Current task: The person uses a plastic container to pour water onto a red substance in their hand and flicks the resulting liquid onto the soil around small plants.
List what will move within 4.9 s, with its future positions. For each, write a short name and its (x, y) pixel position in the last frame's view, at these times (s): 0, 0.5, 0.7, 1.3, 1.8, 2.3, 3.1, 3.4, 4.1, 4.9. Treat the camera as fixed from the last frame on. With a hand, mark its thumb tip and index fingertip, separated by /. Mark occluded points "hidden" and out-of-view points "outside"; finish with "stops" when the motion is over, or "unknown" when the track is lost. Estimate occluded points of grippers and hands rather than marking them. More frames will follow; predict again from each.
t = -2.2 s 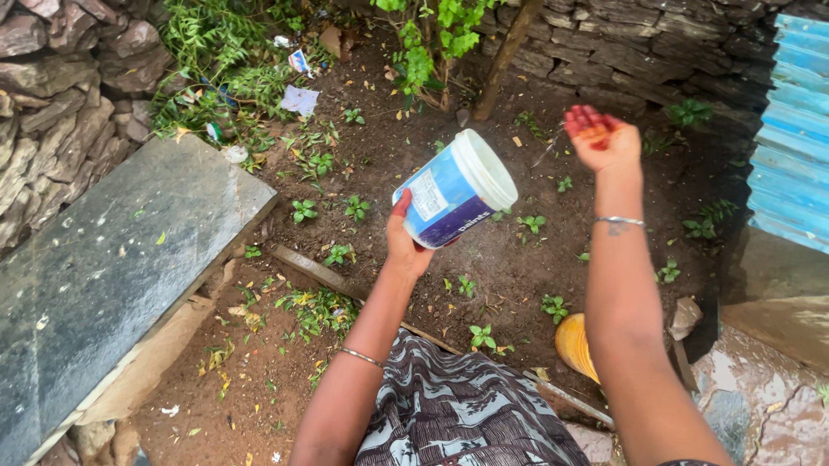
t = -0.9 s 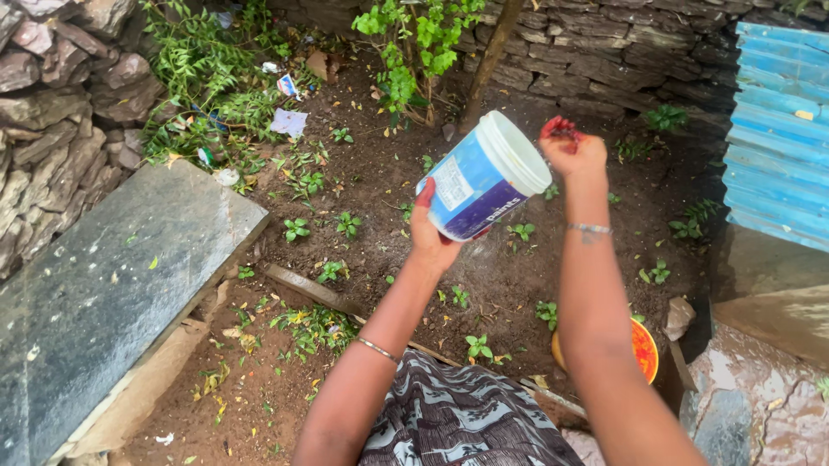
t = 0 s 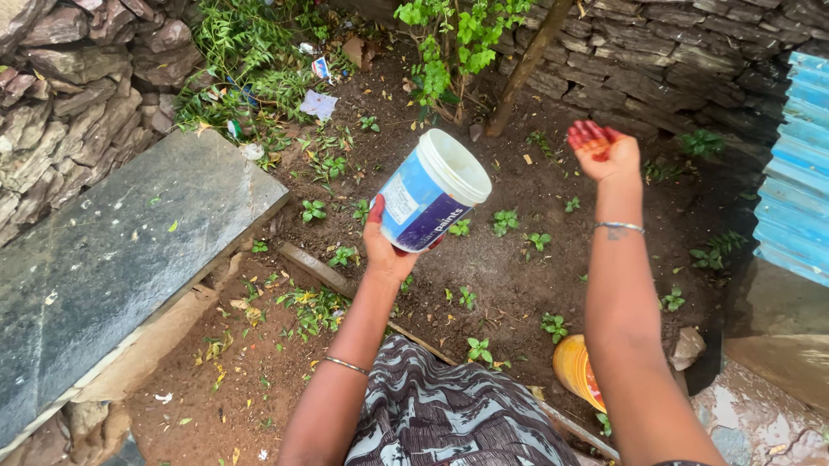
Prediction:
blue and white plastic paint container: (430, 192) (460, 186) (455, 180) (401, 149) (312, 148) (284, 165) (370, 141) (371, 142) (325, 151) (328, 150)
left hand: (376, 196)/(408, 188) (413, 187)/(433, 181) (411, 182)/(427, 171) (356, 145)/(366, 132) (257, 159)/(288, 146) (229, 180)/(261, 166) (326, 142)/(329, 132) (328, 141)/(329, 132) (272, 159)/(306, 149) (274, 157)/(308, 148)
right hand: (606, 128)/(588, 120) (515, 148)/(509, 142) (514, 141)/(510, 140) (474, 129)/(471, 125) (423, 92)/(416, 87) (405, 62)/(391, 63) (441, 110)/(435, 107) (439, 111)/(428, 109) (423, 113)/(407, 109) (418, 98)/(398, 97)

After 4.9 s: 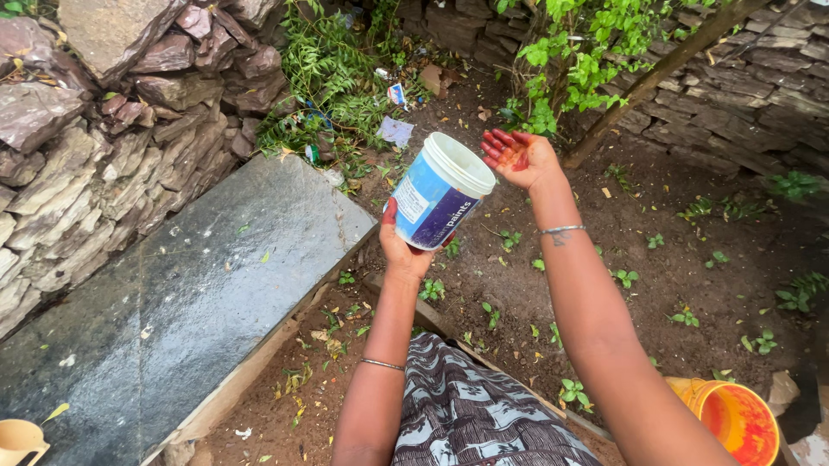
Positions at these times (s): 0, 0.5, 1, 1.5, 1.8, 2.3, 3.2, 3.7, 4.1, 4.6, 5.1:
blue and white plastic paint container: (439, 192) (463, 187) (502, 188) (527, 186) (530, 187) (509, 192) (484, 195) (521, 185) (536, 189) (497, 196) (477, 195)
left hand: (388, 200)/(416, 188) (419, 190)/(441, 182) (465, 186)/(451, 172) (493, 182)/(471, 163) (494, 182)/(475, 166) (464, 192)/(480, 189) (441, 194)/(455, 188) (485, 182)/(467, 165) (490, 187)/(490, 172) (448, 195)/(474, 189) (431, 194)/(458, 192)
right hand: (515, 132)/(494, 131) (522, 145)/(511, 143) (559, 155)/(558, 153) (577, 160)/(575, 152) (579, 165)/(578, 156) (600, 159)/(601, 152) (622, 153)/(606, 146) (569, 165)/(560, 157) (591, 176)/(591, 169) (618, 169)/(603, 164) (634, 159)/(614, 149)

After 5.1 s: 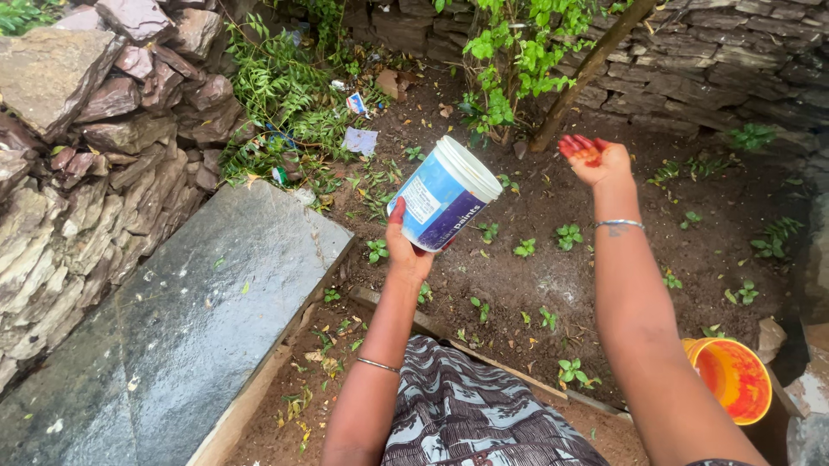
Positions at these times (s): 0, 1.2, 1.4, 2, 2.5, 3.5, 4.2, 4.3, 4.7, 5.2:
blue and white plastic paint container: (443, 194) (521, 194) (536, 194) (550, 200) (504, 203) (557, 211) (581, 230) (580, 231) (571, 239) (570, 243)
left hand: (397, 199)/(425, 194) (484, 189)/(472, 174) (500, 192)/(482, 175) (499, 202)/(531, 194) (454, 210)/(483, 198) (518, 209)/(510, 199) (541, 227)/(529, 212) (532, 226)/(552, 219) (522, 233)/(551, 231) (521, 237)/(549, 236)
right hand: (594, 139)/(574, 132) (569, 169)/(568, 163) (579, 168)/(578, 160) (599, 166)/(597, 159) (608, 151)/(595, 147) (598, 180)/(587, 175) (635, 209)/(633, 202) (635, 210)/(634, 206) (607, 242)/(606, 241) (598, 258)/(587, 252)

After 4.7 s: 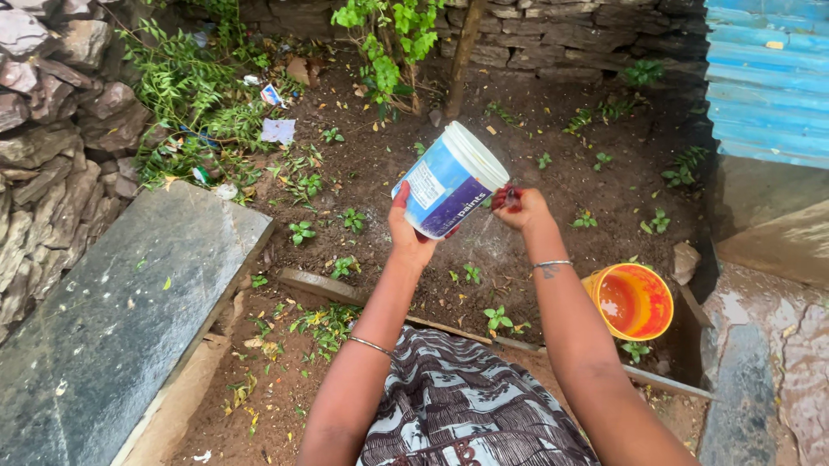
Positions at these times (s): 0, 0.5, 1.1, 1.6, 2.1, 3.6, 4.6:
blue and white plastic paint container: (449, 181) (449, 185) (435, 191) (421, 186) (388, 187) (355, 178) (332, 176)
left hand: (402, 183)/(432, 177) (402, 187)/(432, 182) (389, 196)/(416, 189) (381, 193)/(377, 180) (351, 199)/(339, 183) (304, 197)/(333, 182) (294, 189)/(287, 173)
right hand: (510, 186)/(507, 185) (507, 202)/(496, 199) (505, 190)/(495, 194) (477, 148)/(463, 145) (443, 145)/(440, 143) (420, 213)/(408, 220) (394, 138)/(385, 135)

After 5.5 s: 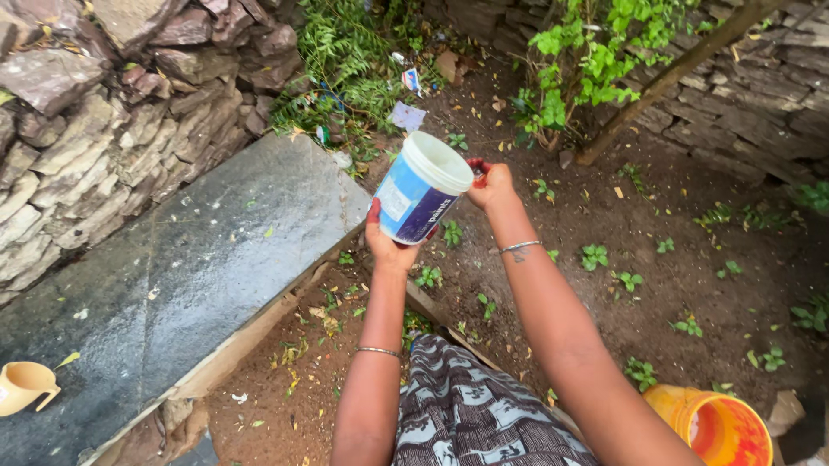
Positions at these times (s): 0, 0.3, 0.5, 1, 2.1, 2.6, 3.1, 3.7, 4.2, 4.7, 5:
blue and white plastic paint container: (420, 189) (397, 190) (385, 194) (382, 186) (362, 182) (366, 175) (396, 164) (417, 161) (400, 169) (426, 165) (439, 160)
left hand: (373, 202)/(398, 187) (348, 205)/(375, 189) (339, 212)/(363, 194) (345, 197)/(344, 183) (325, 197)/(323, 183) (331, 189)/(319, 176) (364, 174)/(343, 157) (374, 171)/(389, 157) (355, 180)/(377, 166) (384, 172)/(392, 158) (404, 163)/(392, 146)
right hand: (480, 160)/(478, 156) (458, 152)/(451, 152) (445, 143)/(440, 145) (432, 144)/(420, 142) (418, 143)/(410, 144) (422, 141)/(412, 139) (452, 138)/(446, 134) (481, 136)/(475, 132) (499, 134)/(483, 135) (502, 134)/(494, 130) (496, 135)/(490, 132)

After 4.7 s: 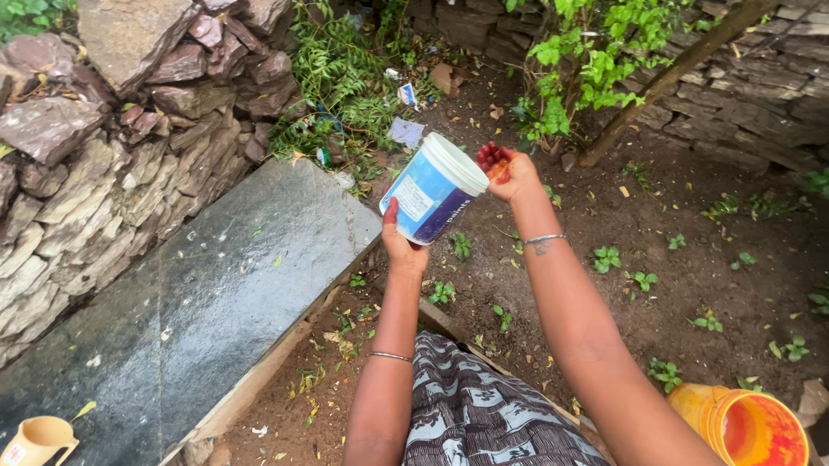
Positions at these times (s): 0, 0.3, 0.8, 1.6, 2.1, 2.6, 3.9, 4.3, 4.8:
blue and white plastic paint container: (433, 190) (447, 185) (440, 180) (384, 195) (404, 179) (445, 179) (490, 193) (546, 202) (624, 222)
left hand: (391, 202)/(397, 185) (411, 192)/(397, 174) (402, 189)/(392, 174) (345, 210)/(362, 196) (368, 188)/(359, 176) (416, 185)/(394, 164) (444, 198)/(469, 192) (503, 204)/(498, 187) (587, 217)/(565, 191)
right hand: (503, 149)/(494, 146) (496, 150)/(490, 148) (495, 152)/(487, 147) (478, 101)/(472, 102) (464, 134)/(452, 133) (504, 157)/(500, 153) (618, 140)/(600, 137) (616, 167)/(601, 159) (678, 190)/(673, 190)

